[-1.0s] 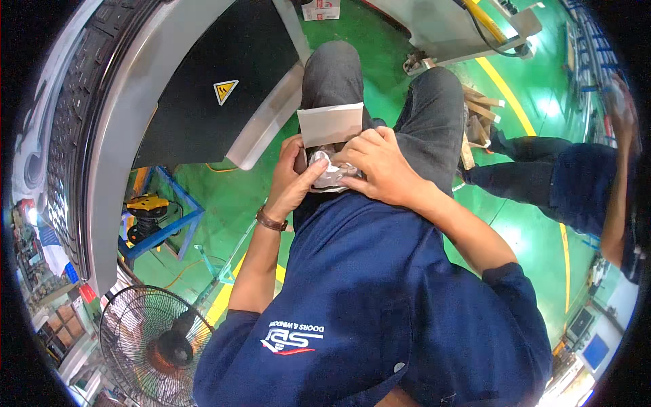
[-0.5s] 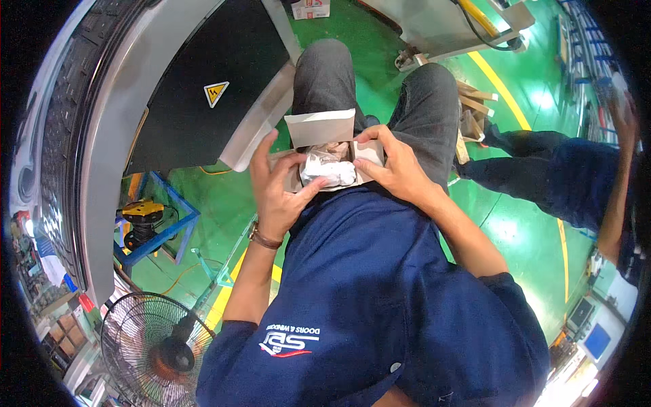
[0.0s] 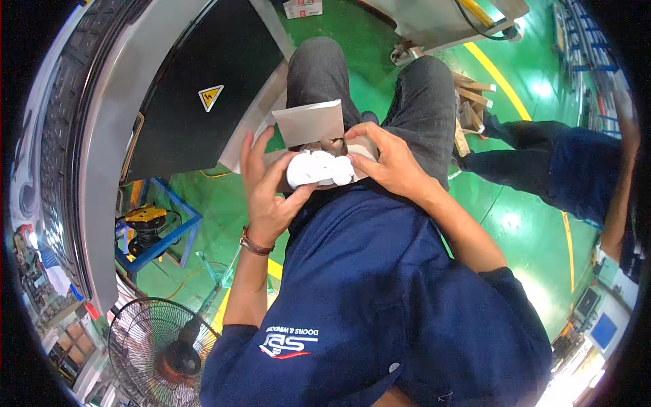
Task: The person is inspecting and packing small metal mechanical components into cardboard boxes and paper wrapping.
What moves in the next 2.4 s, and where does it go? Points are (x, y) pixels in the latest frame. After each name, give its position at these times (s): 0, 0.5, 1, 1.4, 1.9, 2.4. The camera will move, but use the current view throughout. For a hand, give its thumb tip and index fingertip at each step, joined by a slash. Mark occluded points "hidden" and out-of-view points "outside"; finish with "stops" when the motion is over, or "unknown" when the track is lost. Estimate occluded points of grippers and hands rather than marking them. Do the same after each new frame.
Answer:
small open cardboard box: (318, 160) (322, 155) (328, 150) (324, 155) (317, 161) (317, 164)
crumpled white wrapping paper: (319, 169) (319, 167) (338, 158) (332, 163) (323, 166) (321, 167)
left hand: (309, 183)/(295, 156) (308, 188)/(327, 159) (325, 173)/(346, 146) (328, 178)/(342, 152) (311, 165)/(278, 144) (281, 164)/(273, 156)
right hand: (352, 159)/(352, 136) (351, 153)/(350, 121) (357, 147)/(358, 123) (349, 157)/(349, 126) (334, 159)/(351, 111) (347, 149)/(357, 135)

